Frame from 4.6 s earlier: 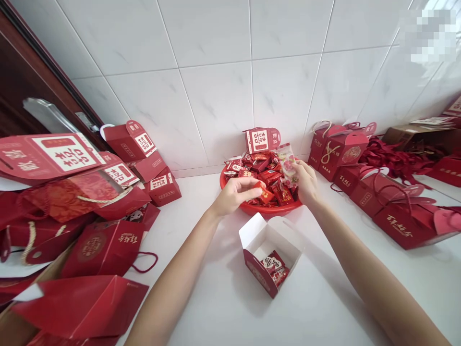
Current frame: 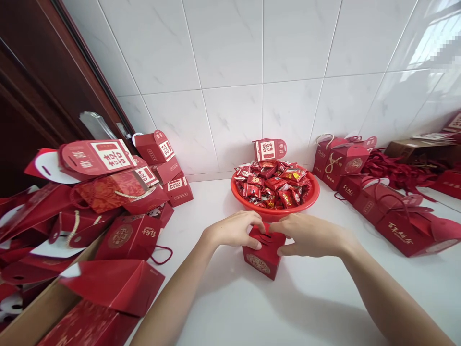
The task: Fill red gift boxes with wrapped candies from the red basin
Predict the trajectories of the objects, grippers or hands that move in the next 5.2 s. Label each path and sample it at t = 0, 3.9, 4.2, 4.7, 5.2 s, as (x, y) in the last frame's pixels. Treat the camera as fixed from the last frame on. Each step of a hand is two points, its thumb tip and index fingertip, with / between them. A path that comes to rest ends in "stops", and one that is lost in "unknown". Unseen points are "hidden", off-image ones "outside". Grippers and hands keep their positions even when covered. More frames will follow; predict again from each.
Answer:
small red gift box with gold emblem: (264, 252) (368, 174) stops
red gift box with cord handles and white label: (94, 159) (176, 151) (286, 288) (285, 258) (273, 261)
left hand: (260, 250)/(263, 239) (165, 140)/(159, 135) (286, 259)/(285, 273) (292, 285)/(289, 263) (259, 241)/(262, 252)
right hand: (281, 251)/(279, 249) (261, 269)/(254, 273) (308, 209)/(303, 212) (282, 242)/(275, 233) (288, 236)/(271, 228)

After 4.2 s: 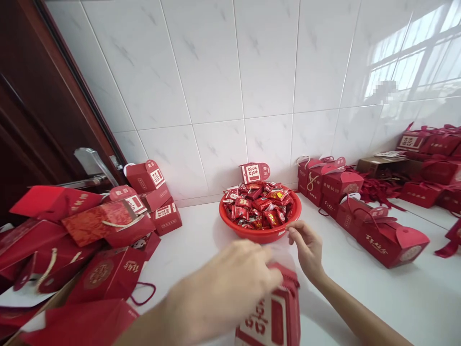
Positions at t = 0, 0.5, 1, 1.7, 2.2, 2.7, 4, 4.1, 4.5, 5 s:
red gift box with cord handles and white label: (270, 309) (272, 277) (257, 280) (259, 276) (260, 282) (259, 268) stops
left hand: (265, 277)/(265, 292) (276, 306)/(275, 283) (245, 262)/(248, 274) (266, 304)/(247, 268) (258, 319)/(256, 266) (261, 291)/(258, 258) (267, 229)/(258, 222) (268, 224)/(258, 222) (259, 206)/(252, 210) (260, 199)/(253, 206)
right hand: (289, 226)/(286, 229) (267, 262)/(260, 253) (273, 254)/(255, 248) (278, 273)/(265, 256) (283, 299)/(271, 260) (281, 251)/(281, 246) (271, 214)/(273, 212) (269, 211)/(273, 211) (275, 199)/(272, 197) (275, 196)/(273, 193)

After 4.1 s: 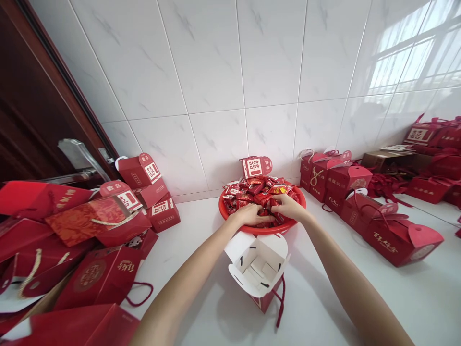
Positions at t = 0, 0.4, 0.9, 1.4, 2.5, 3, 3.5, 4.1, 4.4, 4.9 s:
handful of red wrapped candies: hidden hidden hidden hidden (273, 197) (283, 192) (287, 193) (283, 195) (281, 194) (272, 190)
left hand: (270, 222)/(260, 219) (262, 203)/(253, 208) (262, 196)/(255, 203) (262, 194)/(255, 203) (265, 197)/(265, 198) (255, 210)/(267, 210) (261, 200)/(260, 199) (255, 194)/(256, 186) (253, 192)/(254, 182) (251, 196)/(253, 195)
right hand: (272, 209)/(276, 208) (278, 195)/(275, 194) (279, 192)/(276, 189) (275, 193)/(276, 190) (266, 200)/(266, 194) (280, 183)/(282, 181) (279, 188)/(282, 182) (277, 181)/(277, 186) (274, 189)/(275, 187) (262, 193)/(264, 192)

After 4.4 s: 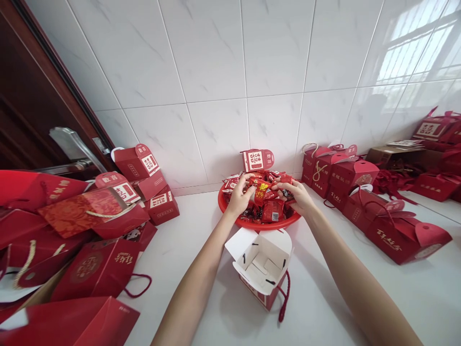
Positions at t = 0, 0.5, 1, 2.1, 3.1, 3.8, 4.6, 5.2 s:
red gift box with cord handles and white label: (262, 267) (262, 267) (262, 267) (262, 267) (263, 272) (267, 282) (257, 281) (246, 270)
red snack packet with yellow lettering: (260, 192) (256, 203) (230, 198) (260, 222) (263, 269) hidden hidden hidden
handful of red wrapped candies: (284, 188) (275, 183) (264, 280) (264, 280) hidden hidden hidden hidden
left hand: (254, 186)/(254, 176) (252, 190)/(253, 189) (226, 180)/(227, 178) (253, 201)/(256, 200) (243, 256)/(240, 246) (255, 319)/(256, 302) (255, 290)/(255, 264) (243, 281)/(236, 254)
right hand: (276, 183)/(277, 181) (263, 186)/(266, 186) (244, 224)/(262, 231) (261, 220)/(257, 214) (292, 268)/(298, 248) (275, 269)/(281, 243) (283, 280)/(282, 277) (273, 289)/(267, 277)

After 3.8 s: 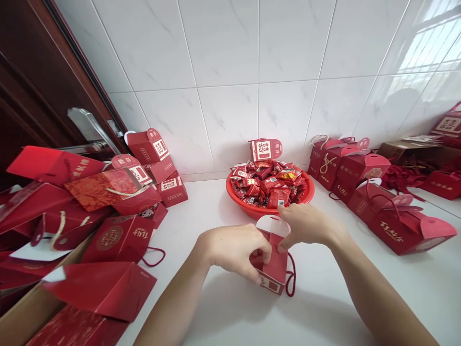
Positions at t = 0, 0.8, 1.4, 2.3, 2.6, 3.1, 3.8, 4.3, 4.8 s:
red gift box with cord handles and white label: (271, 259) (261, 258) (251, 249) (262, 237) (267, 243) (279, 231) (406, 211) (411, 221) (418, 228)
left hand: (260, 288)/(261, 274) (261, 265)/(260, 244) (249, 257)/(243, 235) (252, 208)/(255, 187) (268, 217)/(274, 188) (302, 255)/(301, 190) (273, 200)/(271, 198) stops
right hand: (279, 249)/(286, 227) (287, 258)/(285, 256) (277, 265)/(271, 256) (278, 205)/(272, 197) (274, 210)/(281, 205) (275, 197)/(282, 207) (446, 163)/(455, 169) (436, 200)/(442, 205) (428, 199)/(434, 204)

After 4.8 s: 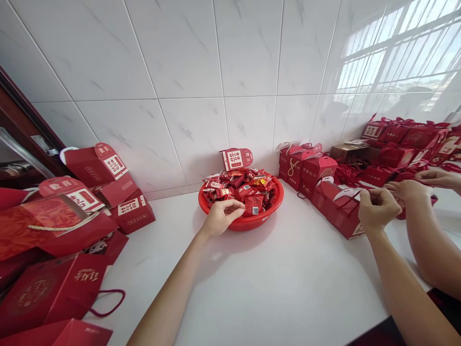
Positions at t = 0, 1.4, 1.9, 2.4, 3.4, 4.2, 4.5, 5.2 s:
small red gift box with white label: (134, 213) (134, 213) (134, 213) (134, 213) (163, 218) (215, 251) (250, 260) (235, 263)
left hand: (246, 210)/(245, 210) (194, 185)/(193, 181) unknown
right hand: (364, 191)/(368, 195) (257, 250)/(255, 258) (257, 251)/(255, 259) (259, 250)/(257, 258) (259, 250)/(257, 259) (259, 240)/(256, 243) (266, 239)/(252, 229) (256, 260)/(252, 244)

